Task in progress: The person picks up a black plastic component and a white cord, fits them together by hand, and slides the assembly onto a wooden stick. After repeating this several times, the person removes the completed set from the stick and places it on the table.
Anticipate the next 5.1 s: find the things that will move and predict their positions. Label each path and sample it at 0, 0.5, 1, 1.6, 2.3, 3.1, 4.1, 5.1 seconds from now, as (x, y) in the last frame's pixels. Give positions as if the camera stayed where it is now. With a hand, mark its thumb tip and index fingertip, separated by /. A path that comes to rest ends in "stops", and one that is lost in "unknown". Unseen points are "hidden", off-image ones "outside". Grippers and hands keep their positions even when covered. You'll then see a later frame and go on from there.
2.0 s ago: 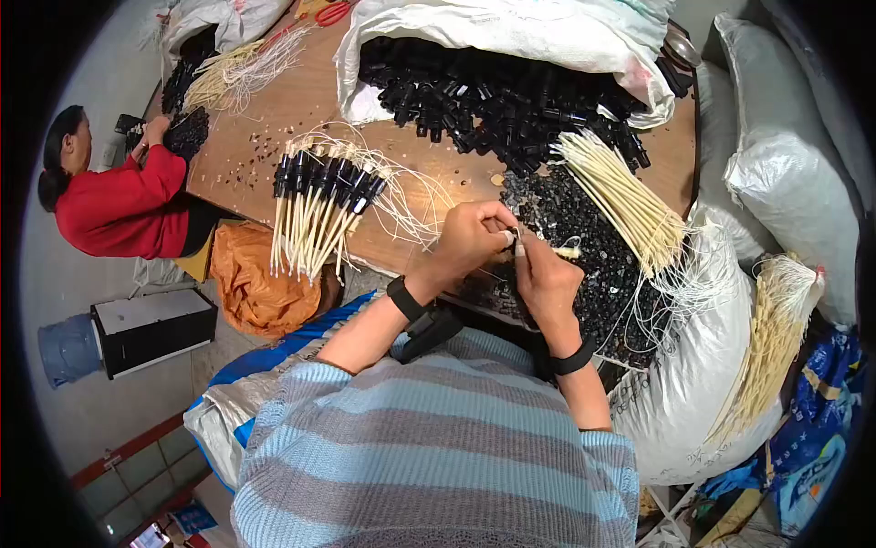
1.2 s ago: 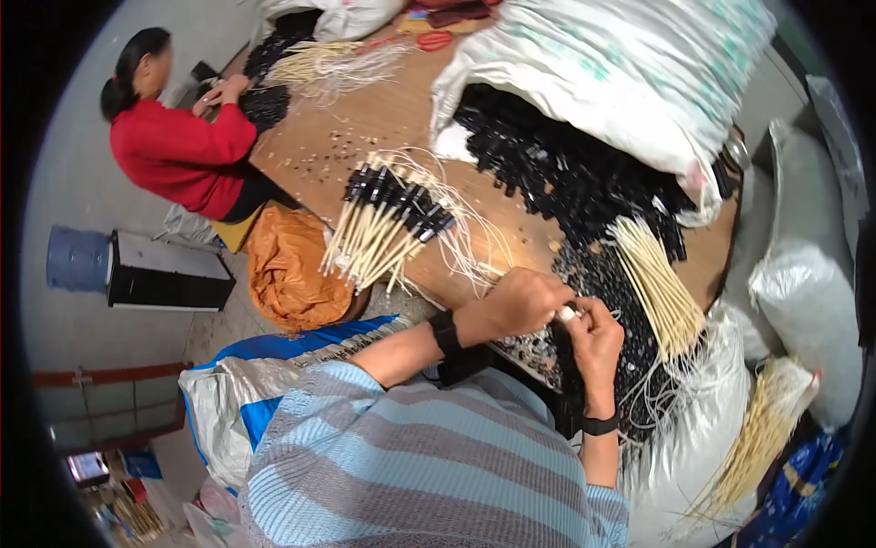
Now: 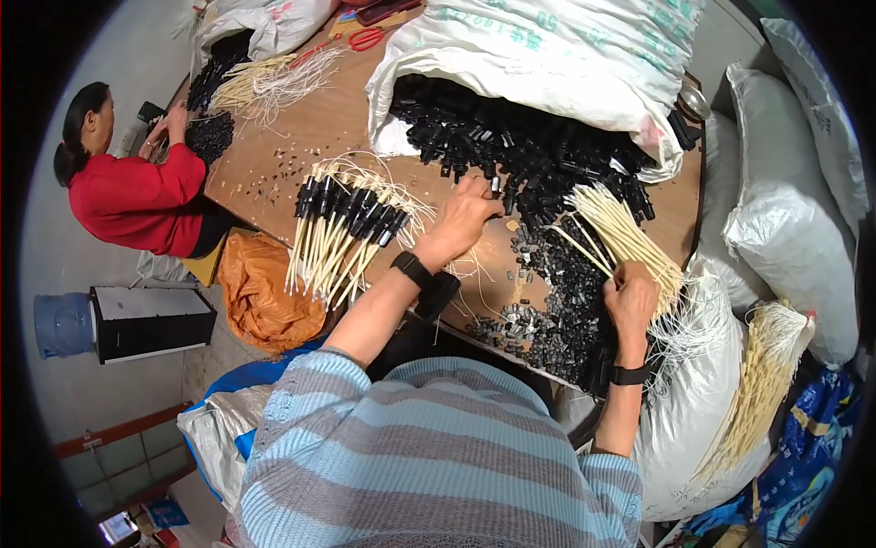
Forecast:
cream stick with white cord: (583, 252) (550, 248) (553, 260) (523, 262) (488, 265) (486, 278) (464, 290) (492, 292)
black plastic tube fitting: (490, 189) (503, 202) (500, 225) (537, 290) (501, 264) (505, 285) (497, 295) (520, 299)
left hand: (483, 211)/(497, 210) (491, 233)/(499, 222) (491, 234)/(509, 211) (508, 282)/(524, 277) (485, 270)/(505, 252) (503, 282)/(515, 275) (482, 309)/(508, 279) (512, 287)/(526, 287)
right hand: (614, 278)/(618, 275) (573, 288)/(574, 279) (576, 305)/(575, 297) (541, 287)/(552, 267) (532, 287)/(533, 277) (520, 293)/(522, 285) (512, 292)/(510, 284) (529, 308)/(525, 295)

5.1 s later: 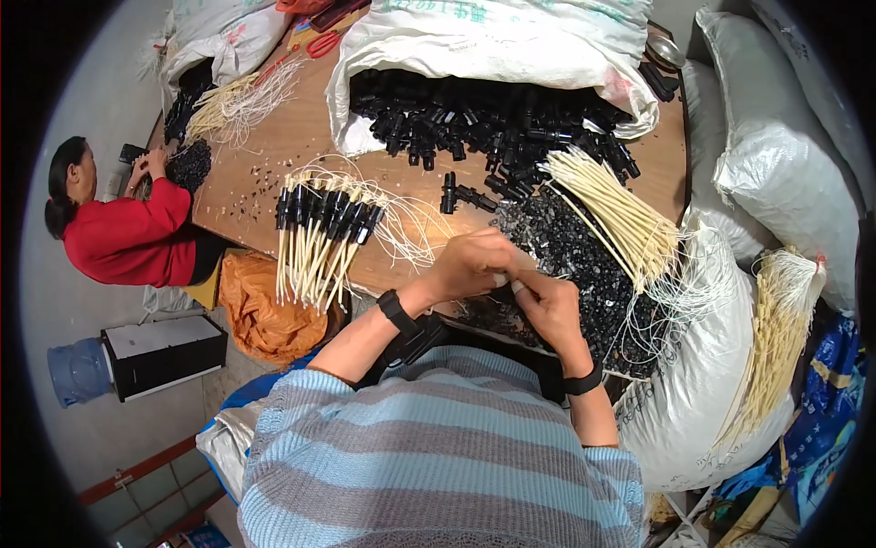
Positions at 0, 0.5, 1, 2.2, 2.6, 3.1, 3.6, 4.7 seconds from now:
cream stick with white cord: (479, 274) (480, 270) (488, 270) (478, 263) (466, 261) (445, 270) (418, 264) (353, 248)
black plastic tube fitting: (509, 278) (509, 272) hidden (511, 268) (504, 262) (491, 268) (465, 257) (371, 219)
left hand: (499, 266)/(512, 265) (448, 229)/(458, 215) (524, 273)/(544, 262) (491, 250)/(499, 241) (492, 270)/(511, 246) (472, 280)/(485, 261) (442, 268)/(453, 250) (436, 197)/(438, 187)
right hand: (520, 286)/(514, 274) (529, 269)/(525, 264) (531, 267)/(525, 260) (525, 270)/(527, 262) (537, 283)/(526, 261) (512, 284)/(497, 264) (471, 272)/(467, 252) (606, 242)/(612, 236)

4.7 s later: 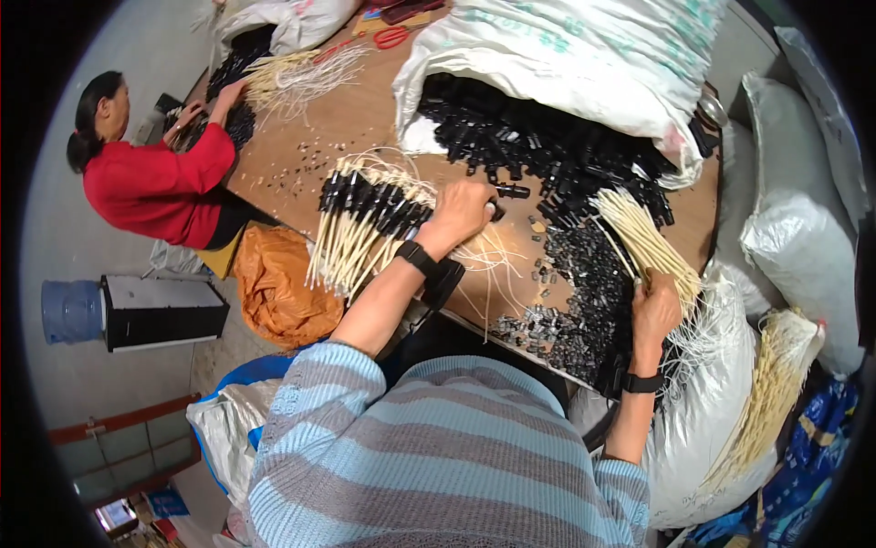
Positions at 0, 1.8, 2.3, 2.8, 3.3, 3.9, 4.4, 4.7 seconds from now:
cream stick with white cord: (617, 251) (540, 292) (504, 274) (511, 262) (494, 271) (505, 293) (517, 276) (504, 267)
black plastic tube fitting: (493, 208) (532, 282) (543, 280) (524, 259) (534, 277) (535, 295) (550, 287) (546, 274)
left hand: (485, 210)/(488, 201) (527, 282)/(534, 278) (538, 280)/(547, 270) (519, 273)/(531, 254) (513, 278)/(540, 262) (522, 258)/(541, 247) (552, 263)/(558, 253) (558, 270)/(563, 254)
right hand: (636, 281)/(642, 276) (565, 319)/(557, 296) (592, 302)/(595, 302) (552, 291)/(554, 282) (549, 288)/(549, 276) (554, 293)/(549, 286) (570, 281)/(566, 286) (562, 276)/(555, 274)

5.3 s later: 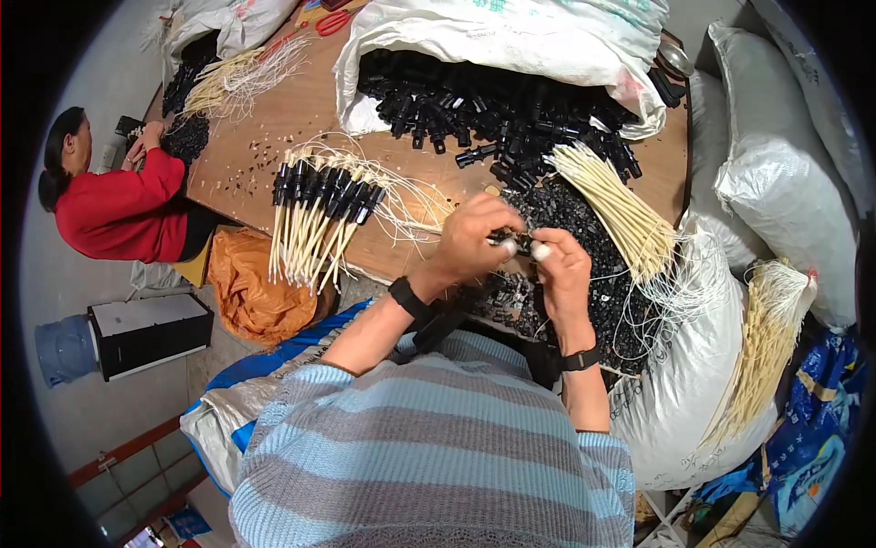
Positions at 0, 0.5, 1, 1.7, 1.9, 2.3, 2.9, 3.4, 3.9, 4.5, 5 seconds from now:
cream stick with white cord: (472, 236) (453, 242) (352, 216) (360, 238) (360, 238) (360, 238) (360, 238) (360, 238) hidden hidden hidden
black plastic tube fitting: (513, 242) (507, 249) (367, 191) (381, 218) stops
cream stick with white cord: hidden hidden hidden (532, 205) (528, 214) (509, 226) (452, 212) (454, 234) (458, 252) (475, 257) (485, 253)
black plastic tube fitting: (475, 155) (475, 155) (475, 155) (475, 187) (463, 190) (468, 199) (458, 204) (483, 233) (486, 254) (514, 259) (515, 249)
left hand: (504, 236)/(513, 220) (498, 253)/(509, 241) (374, 196)/(364, 165) (472, 194)/(476, 174) (465, 203)/(467, 184) (465, 210)/(481, 185) (465, 218)/(462, 217) (466, 240)/(490, 221) (478, 261)/(505, 236) (459, 209)/(469, 191) (522, 252)/(542, 249)
right hand: (535, 244)/(532, 238) (515, 252)/(523, 247) (499, 253)/(501, 231) (574, 240)/(573, 227) (563, 249)/(560, 233) (550, 265)/(546, 247) (548, 253)/(547, 247) (516, 250)/(515, 240) (502, 261)/(499, 246) (536, 255)/(534, 257) (531, 250)/(526, 244)

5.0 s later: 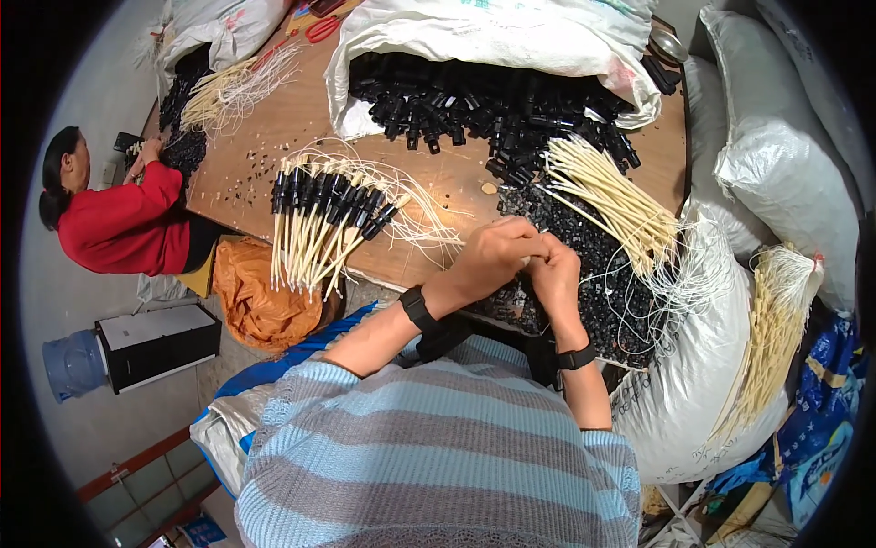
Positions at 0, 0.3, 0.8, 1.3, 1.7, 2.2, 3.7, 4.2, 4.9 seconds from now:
cream stick with white cord: (486, 252) (494, 244) (485, 251) (460, 248) (367, 228) (358, 243) hidden hidden hidden
black plastic tube fitting: (515, 247) (516, 241) (523, 255) (507, 255) (384, 205) (380, 221) stops
cream stick with white cord: hidden hidden hidden hidden hidden (562, 209) (535, 261) (479, 256) (467, 234)
black plastic tube fitting: hidden hidden hidden hidden hidden hidden (484, 227) (528, 262) (492, 228)
left hand: (522, 250)/(542, 245) (505, 239)/(519, 228) (506, 253)/(523, 234) (491, 253)/(501, 245) (391, 212)/(384, 183) (486, 190)/(486, 178) (473, 232)/(495, 220) (513, 266)/(527, 255) (481, 240)/(493, 219)
right hand: (531, 247)/(526, 241) (522, 245)/(524, 242) (546, 249)/(539, 236) (510, 258)/(518, 247) (508, 250)/(514, 234) (595, 225)/(596, 218) (538, 264)/(552, 270) (543, 248)/(544, 231) (521, 250)/(518, 239)

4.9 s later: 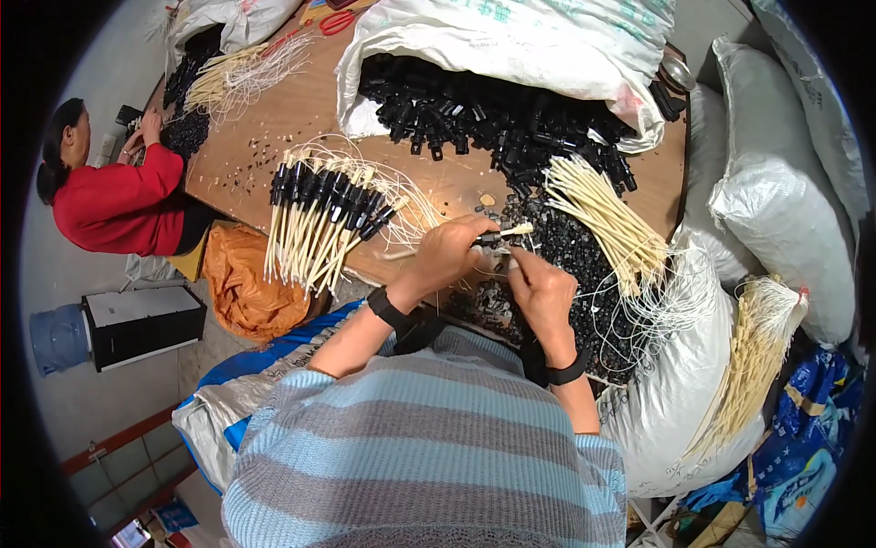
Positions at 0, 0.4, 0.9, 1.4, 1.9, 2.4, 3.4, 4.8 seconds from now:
cream stick with white cord: (463, 242) (462, 248) (463, 255) (479, 259) (468, 245) (481, 255) (422, 243) hidden
black plastic tube fitting: (487, 238) (494, 251) (496, 260) (514, 264) (511, 249) (523, 260) (475, 233) hidden
bundle of sticks with black fittings: (320, 214) (320, 214) (320, 214) (320, 214) (320, 214) (320, 214) (320, 214) (307, 197)
left hand: (476, 249)/(490, 230) (473, 256)/(497, 239) (482, 253)/(500, 245) (469, 209)/(485, 191) (512, 240)/(520, 227) (509, 256)/(524, 239) (460, 239)/(469, 219) (272, 198)/(256, 162)
right hand: (514, 263)/(513, 252) (514, 263)/(512, 255) (506, 265)/(506, 251) (529, 261)/(526, 260) (520, 249)/(513, 248) (546, 250)/(538, 245) (496, 234)/(498, 220) (350, 206)/(375, 165)

